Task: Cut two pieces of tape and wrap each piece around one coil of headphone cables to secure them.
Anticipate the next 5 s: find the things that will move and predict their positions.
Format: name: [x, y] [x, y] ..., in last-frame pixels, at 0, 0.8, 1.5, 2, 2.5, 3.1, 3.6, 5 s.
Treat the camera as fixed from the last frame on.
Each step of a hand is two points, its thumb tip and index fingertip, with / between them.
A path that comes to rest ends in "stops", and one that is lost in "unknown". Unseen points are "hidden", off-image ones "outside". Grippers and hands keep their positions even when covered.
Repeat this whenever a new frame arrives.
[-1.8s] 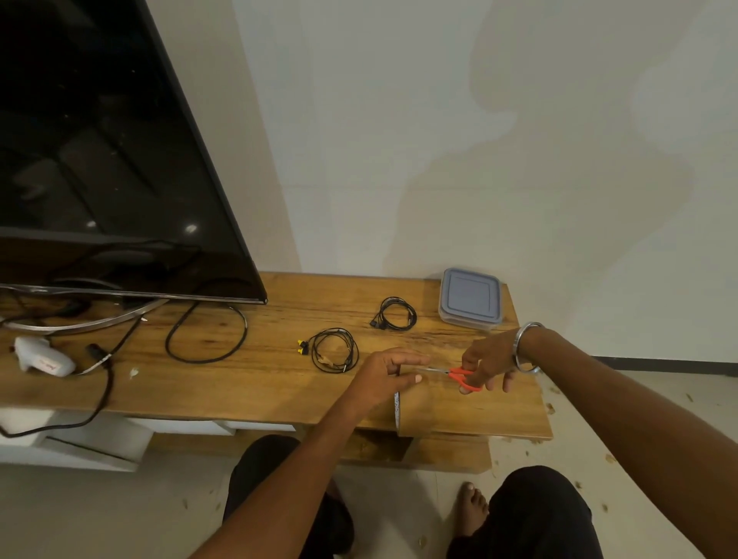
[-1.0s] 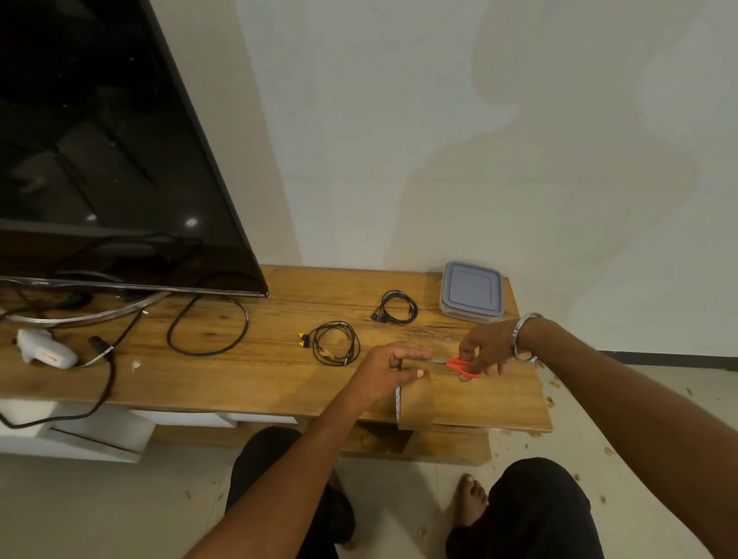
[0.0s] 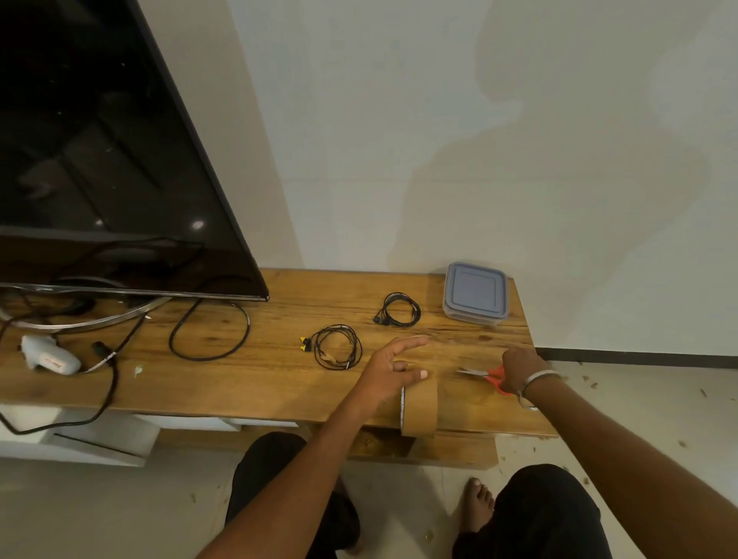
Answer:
orange-handled scissors: [489, 376] [473, 379] [489, 381] stops
brown tape roll: [420, 407] [422, 403] [433, 397] [469, 356] stops
small piece of brown tape: [417, 349] [420, 344] [408, 342] [392, 342] [376, 342] [370, 340] [362, 342] [375, 372]
left hand: [426, 375]/[427, 341] [429, 367]/[426, 332] [417, 368]/[412, 329] [398, 363]/[394, 328] [372, 362]/[371, 324] [368, 372]/[366, 328] [359, 375]/[360, 329] [319, 332]/[310, 321]
right hand: [486, 377]/[507, 368] [478, 375]/[475, 359] [439, 373]/[441, 371] [484, 339]/[479, 334] [483, 337]/[486, 332] [377, 347]/[379, 341] [371, 346]/[371, 345] [387, 378]/[388, 376]

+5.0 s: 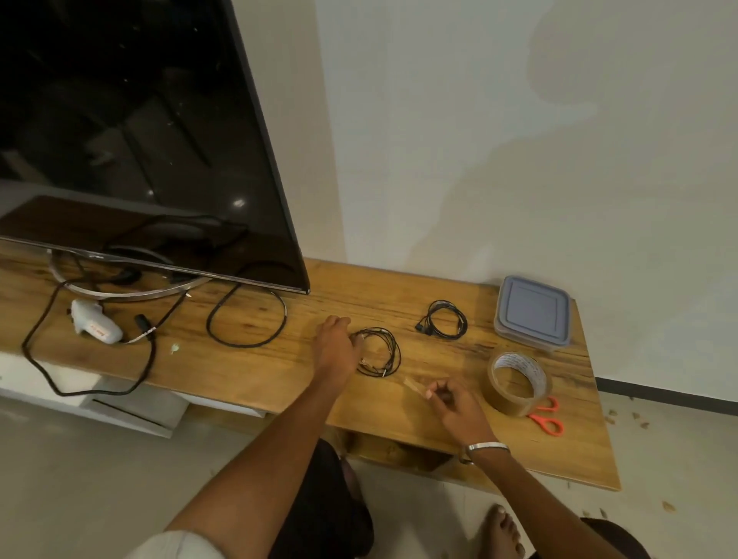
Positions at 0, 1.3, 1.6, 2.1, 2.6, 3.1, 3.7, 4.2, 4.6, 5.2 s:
coiled black and yellow earphones: [377, 352] [373, 349] [367, 353] [352, 352] [354, 349] [374, 367] [403, 384] [410, 389] [418, 393] [417, 390]
left hand: [358, 333]/[349, 320] [402, 351]/[380, 349] [390, 358]/[382, 358] [365, 363]/[371, 366] [377, 360]/[367, 360] [387, 358]/[387, 367] [403, 369]/[415, 378] [411, 389]/[421, 381] [419, 396]/[433, 383] [423, 391]/[430, 375]
right hand: [426, 394]/[428, 392] [431, 395]/[435, 394] [432, 395]/[436, 394] [432, 397]/[436, 395] [433, 399]/[436, 397] [418, 388]/[420, 392] [413, 375]/[421, 381] [417, 379]/[425, 383] [419, 385]/[426, 386] [426, 385]/[423, 388]

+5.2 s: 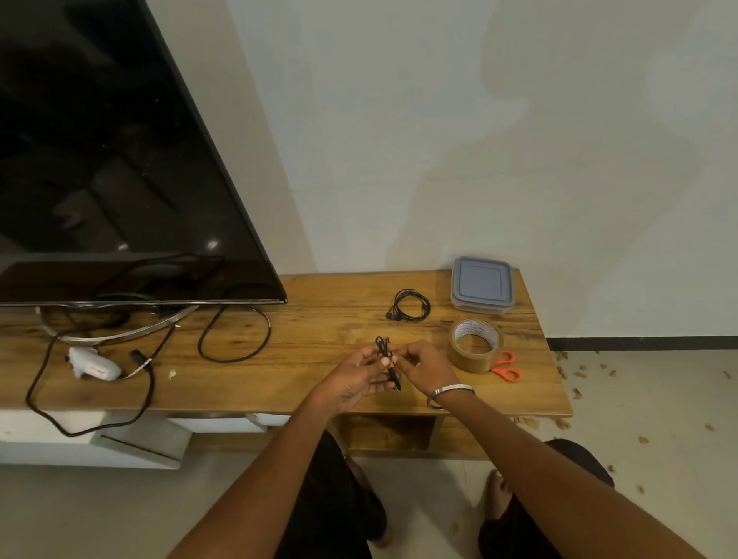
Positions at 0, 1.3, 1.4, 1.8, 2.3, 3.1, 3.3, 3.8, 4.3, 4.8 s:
brown tape roll: [474, 345] [474, 345] [474, 345] [474, 345] [474, 345] [474, 345] [474, 345] [474, 345] [471, 334] [449, 338]
coiled black and yellow earphones: [387, 362] [387, 363] [387, 363] [384, 364] [381, 362] [359, 338] [357, 344] [360, 352] stops
left hand: [392, 362]/[397, 348] [381, 364]/[397, 349] [383, 376]/[397, 349] [387, 367]/[392, 350] [384, 358]/[389, 355] [352, 348]/[354, 353] [343, 359]/[343, 357] [343, 346]/[341, 338] [412, 356]/[416, 344] [423, 346]/[432, 333]
right hand: [395, 357]/[394, 361] [392, 366]/[385, 368] [392, 366]/[385, 369] [387, 367]/[381, 369] [382, 367]/[380, 368] [373, 369]/[364, 357] [363, 384]/[355, 371] [387, 355]/[383, 348] [454, 354]/[463, 341] [454, 352]/[460, 353]

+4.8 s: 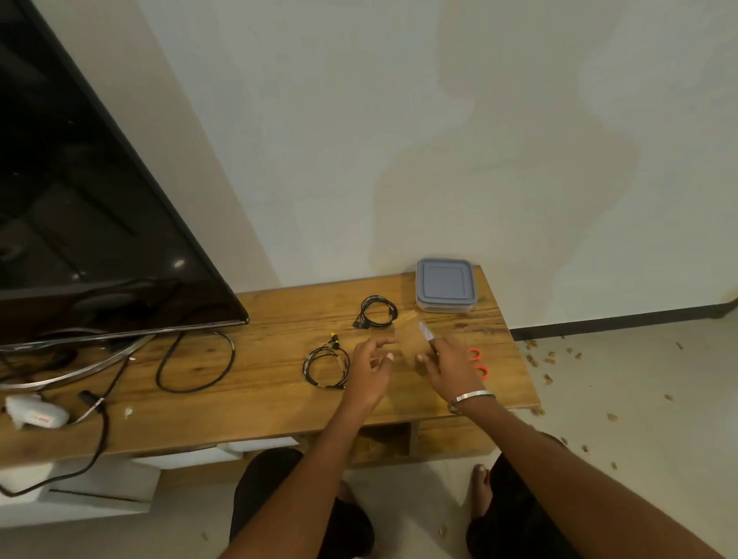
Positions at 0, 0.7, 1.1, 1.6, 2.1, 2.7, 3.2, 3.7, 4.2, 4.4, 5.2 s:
brown tape roll: [416, 342] [423, 379] stops
left hand: [391, 353]/[398, 340] [417, 358]/[424, 346] [419, 359]/[426, 349] [419, 362]/[424, 358] [422, 365]/[425, 354] [421, 363]/[425, 351] [421, 365]/[425, 357] [419, 363]/[425, 355] [419, 362]/[424, 351] [417, 363]/[422, 349] [422, 361]/[428, 346]
right hand: [422, 356]/[428, 356] [429, 366]/[436, 379] [420, 342]/[413, 331] [420, 339]/[412, 336] [418, 333]/[415, 334] [413, 333]/[413, 333] [417, 342]/[414, 337] [412, 338]/[414, 337] [408, 334]/[412, 337] [414, 335]/[414, 336] [418, 332]/[417, 335]

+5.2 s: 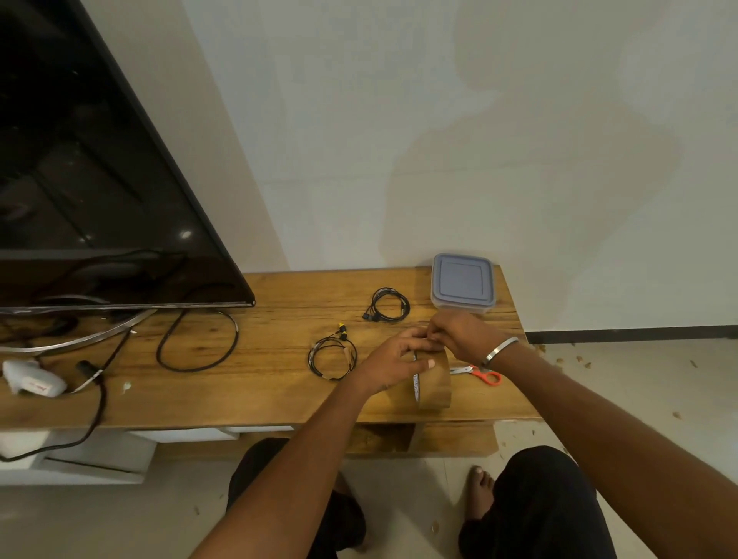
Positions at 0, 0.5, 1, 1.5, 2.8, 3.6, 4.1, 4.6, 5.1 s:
orange-handled scissors: [476, 371] [476, 371] [476, 371] [477, 369] [482, 353] [468, 343] [469, 340] [455, 339] [456, 339]
left hand: [435, 363]/[442, 347] [434, 365]/[441, 346] [433, 362]/[442, 342] [432, 364]/[438, 339] [433, 355]/[440, 330] stops
right hand: [433, 332]/[431, 335] [432, 329]/[430, 331] [446, 317]/[443, 300] [473, 372]/[488, 357] [487, 378]/[498, 364] [481, 353]/[481, 348] [480, 348]/[484, 350] [467, 352]/[473, 346] [466, 350]/[472, 346]

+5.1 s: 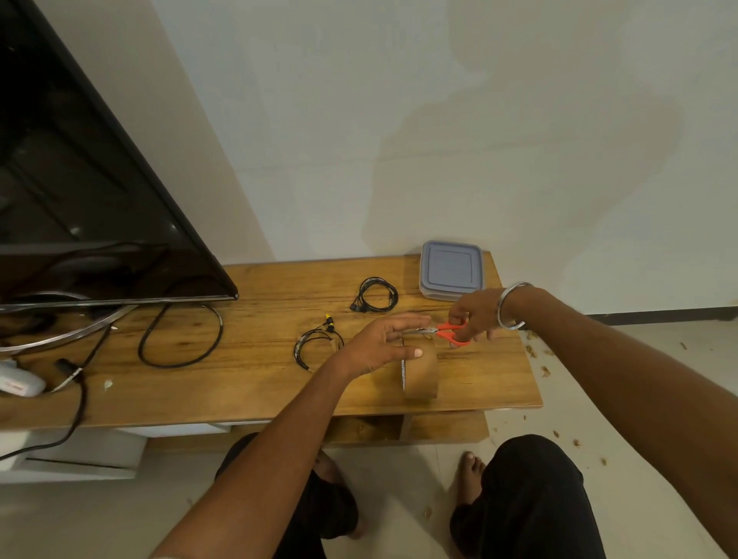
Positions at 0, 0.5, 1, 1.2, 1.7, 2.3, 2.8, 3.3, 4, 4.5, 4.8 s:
orange-handled scissors: [442, 331] [447, 331] [488, 351] [483, 359] [478, 353] [492, 364] stops
brown tape roll: [420, 370] [421, 370] [420, 370] [420, 370] [420, 373] [420, 371] [464, 361] [455, 364] stops
small piece of brown tape: hidden hidden [415, 329] [413, 328] [409, 325] [398, 327] [374, 323] [377, 326] [369, 325] [375, 321] [392, 315]
left hand: [419, 353]/[426, 322] [422, 353]/[428, 320] [420, 355]/[424, 317] [420, 355]/[420, 314] [423, 359]/[416, 313] [422, 364]/[411, 308] [375, 350]/[366, 299] [368, 364]/[362, 305] [368, 361]/[363, 308] [366, 345]/[357, 303] [351, 297]/[350, 286]
right hand: [454, 341]/[460, 336] [458, 341]/[462, 337] [488, 354]/[510, 347] [492, 356]/[502, 348] [490, 354]/[495, 344] [428, 346]/[417, 338] [457, 328]/[456, 328] [407, 317]/[401, 309] [380, 322]/[379, 320] [389, 318]/[387, 319] [404, 309]/[404, 310]

